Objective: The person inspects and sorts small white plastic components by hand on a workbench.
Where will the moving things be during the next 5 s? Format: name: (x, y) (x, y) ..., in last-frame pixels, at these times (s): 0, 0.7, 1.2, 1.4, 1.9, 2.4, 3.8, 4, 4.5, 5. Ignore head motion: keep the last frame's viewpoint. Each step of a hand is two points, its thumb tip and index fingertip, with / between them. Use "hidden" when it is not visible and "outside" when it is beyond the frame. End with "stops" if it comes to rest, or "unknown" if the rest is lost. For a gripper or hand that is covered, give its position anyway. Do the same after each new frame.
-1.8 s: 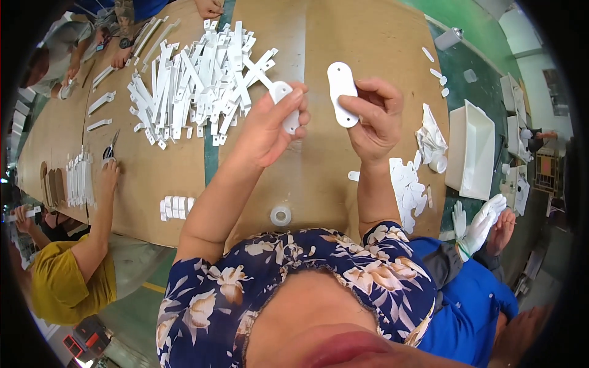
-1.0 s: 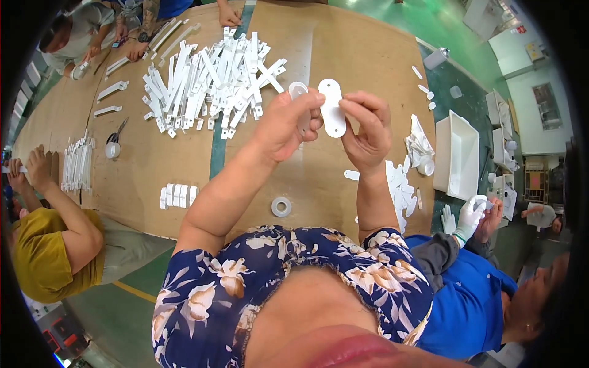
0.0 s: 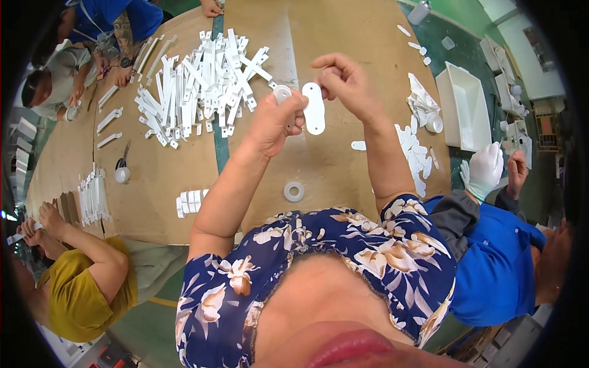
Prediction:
stack of white oval plates: (284, 101) (285, 101) (282, 96) (279, 94) (216, 81) hidden (177, 142) (196, 147) (316, 170) (310, 192)
white oval plate: (314, 109) (316, 111) (312, 105) (312, 98) (346, 72) (335, 41) (320, 23) stops
left hand: (304, 98)/(301, 102) (305, 99)/(304, 102) (299, 93)/(297, 102) (298, 90)/(297, 96) (240, 89)/(238, 88) (146, 304)/(143, 304) (189, 137)/(184, 137) (210, 141)/(208, 138) (311, 168)/(319, 158) (313, 194)/(317, 181)
right hand: (323, 75)/(315, 68) (317, 81)/(312, 72) (344, 83)/(334, 80) (333, 104)/(325, 104) (348, 89)/(347, 94) (343, 50)/(343, 55) (332, 34)/(331, 39) (327, 71)/(326, 78) (329, 202)/(329, 201) (336, 201)/(336, 199)

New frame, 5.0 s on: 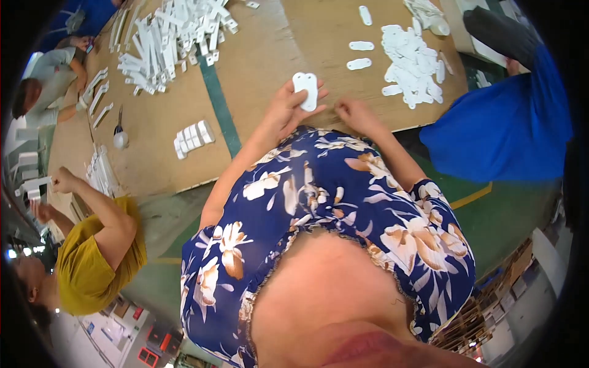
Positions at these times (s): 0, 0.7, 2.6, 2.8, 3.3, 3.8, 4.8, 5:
stack of white oval plates: (306, 91) (291, 104) (294, 91) (298, 91) (303, 93) (297, 95) (296, 73) (294, 77)
white oval plate: (362, 45) (362, 45) (355, 43) (360, 41) (302, 87) hidden hidden hidden
white oval plate: (365, 15) (365, 15) (365, 15) (365, 15) (365, 15) (361, 19) (306, 64) (295, 75)
left hand: (308, 91)/(312, 79) (291, 100)/(296, 91) (279, 78)/(294, 74) (283, 77)/(300, 73) (292, 76)/(308, 73) (289, 82)/(300, 79) (280, 61)/(299, 55) (274, 64)/(295, 54)
right hand: (341, 105)/(342, 104) (360, 67)/(362, 62) (350, 58)/(349, 58) (359, 45)/(354, 41) (315, 71)/(312, 71) (361, 22)/(368, 20) (315, 68)/(312, 59) (314, 78)/(310, 69)

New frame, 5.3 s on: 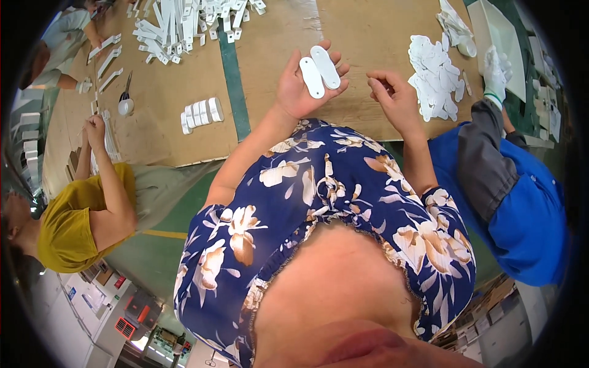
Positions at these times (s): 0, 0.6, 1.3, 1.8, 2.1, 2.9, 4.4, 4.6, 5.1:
stack of white oval plates: (318, 73) (325, 81) (341, 128) (328, 114) (326, 114) (332, 89) (329, 82) (323, 88) (325, 102)
pair of white oval plates: hidden hidden hidden (427, 107) (416, 102) (370, 82) (329, 82) hidden hidden
left hand: (298, 50)/(327, 43) (307, 59)/(329, 59) (345, 114)/(354, 107) (332, 102)/(337, 97) (326, 97)/(334, 93) (331, 71)/(341, 72) (311, 62)/(327, 59) (312, 70)/(329, 69) (318, 81)/(334, 82)
right hand: (373, 82)/(371, 75) (485, 331)/(481, 317) (392, 186)/(389, 178) (424, 110)/(434, 111) (412, 104)/(422, 104) (375, 84)/(373, 82) (364, 95)/(366, 87) (388, 113)/(389, 110) (410, 96)/(417, 95)

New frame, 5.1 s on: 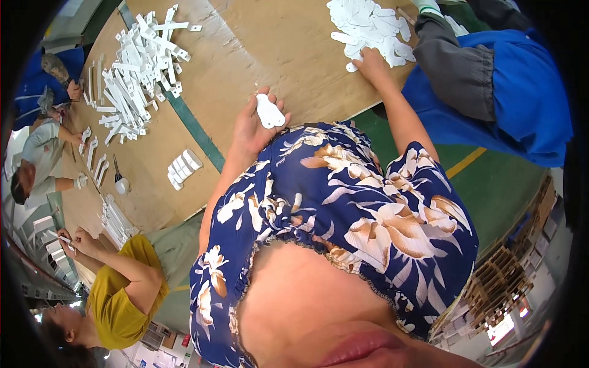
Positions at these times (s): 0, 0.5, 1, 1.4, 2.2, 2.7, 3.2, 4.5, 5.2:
stack of white oval plates: (269, 111) (269, 107) (268, 95) (269, 111) (262, 88) (260, 95) (260, 105) (260, 92) (269, 116)
white oval plate: (354, 65) (325, 61) (253, 99) hidden hidden hidden hidden hidden hidden
white oval plate: hidden hidden (337, 49) (346, 48) (255, 88) (254, 96) hidden hidden hidden
white oval plate: hidden hidden (349, 65) (349, 65) (349, 65) (349, 65) (355, 64) (242, 99) hidden
white oval plate: hidden hidden hidden hidden hidden hidden (338, 57) (338, 57) (355, 66)
left hand: (253, 96)/(267, 90) (252, 93)/(266, 87) (246, 81)/(260, 72) (257, 93)/(270, 85) (241, 75)/(254, 65) (239, 80)/(253, 71) (241, 90)/(254, 81) (241, 79)/(252, 71) (256, 100)/(265, 92)
right hand: (356, 61)/(364, 55) (339, 60)/(335, 63) (297, 76)/(295, 71) (350, 44)/(350, 35) (276, 97)/(269, 87) (367, 63)/(362, 49) (367, 58)/(374, 50) (278, 100)/(273, 93) (362, 70)/(361, 60)

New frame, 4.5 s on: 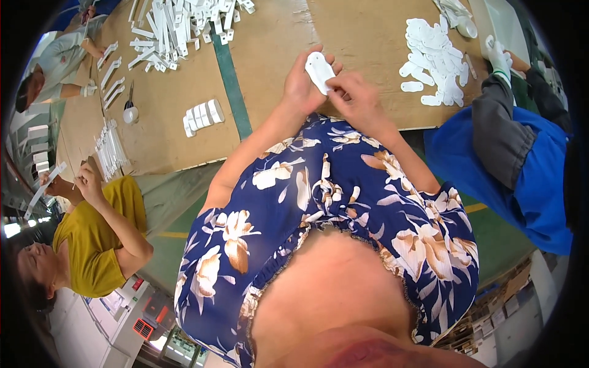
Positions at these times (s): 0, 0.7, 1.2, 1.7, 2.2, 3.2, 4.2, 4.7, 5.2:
stack of white oval plates: (320, 73) (318, 99) (322, 100) (326, 84) (325, 92) (327, 80) (323, 82) (325, 80) (326, 78)
white oval plate: (411, 86) (409, 87) (388, 80) (327, 83) hidden hidden hidden hidden hidden
white oval plate: hidden hidden hidden (409, 70) (407, 74) (339, 71) hidden hidden hidden
white oval plate: hidden hidden hidden hidden hidden (427, 84) (402, 74) (327, 77) (328, 77)
left hand: (307, 53)/(320, 49) (314, 79)/(323, 75) (316, 81)/(328, 77) (313, 63)/(326, 61) (314, 71)/(331, 71) (315, 60)/(328, 57) (312, 62)/(326, 60) (312, 59)/(327, 58) (310, 57)/(326, 54)
right hand: (339, 88)/(336, 80) (413, 93)/(415, 83) (393, 79)/(393, 81) (345, 81)/(344, 76) (405, 66)/(421, 68) (350, 79)/(349, 72) (403, 78)/(406, 79) (335, 87)/(338, 77) (402, 73)/(408, 70)

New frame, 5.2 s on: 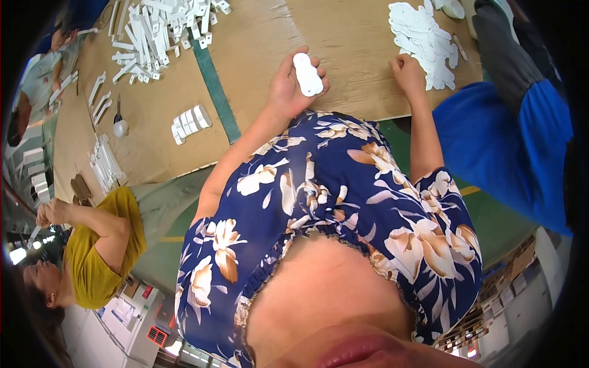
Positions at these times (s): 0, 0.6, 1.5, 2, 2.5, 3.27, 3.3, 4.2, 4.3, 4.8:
stack of white oval plates: (307, 75) (304, 81) (304, 72) (303, 71) (307, 71) (305, 72) (304, 74) (298, 62) stops
white oval plate: hidden (400, 44) (346, 50) (302, 68) (307, 70) hidden hidden hidden hidden hidden
white oval plate: hidden hidden hidden hidden hidden (409, 62) (409, 60) (303, 56) (297, 59) (295, 61)
left hand: (289, 54)/(305, 50) (287, 61)/(302, 56) (290, 53)/(302, 49) (288, 51)/(301, 46) (291, 51)/(301, 46) (289, 54)/(301, 45) (289, 54)/(300, 46) (279, 43)/(291, 37) (278, 43)/(291, 37) (275, 45)/(286, 37)
right hand: (388, 61)/(394, 57) (393, 48)/(411, 55) (355, 54)/(351, 51) (313, 79)/(312, 72) (398, 81)/(402, 74) (411, 69)/(417, 69) (410, 69)/(416, 70) (316, 71)/(314, 57) (308, 78)/(304, 61) (388, 73)/(389, 61)

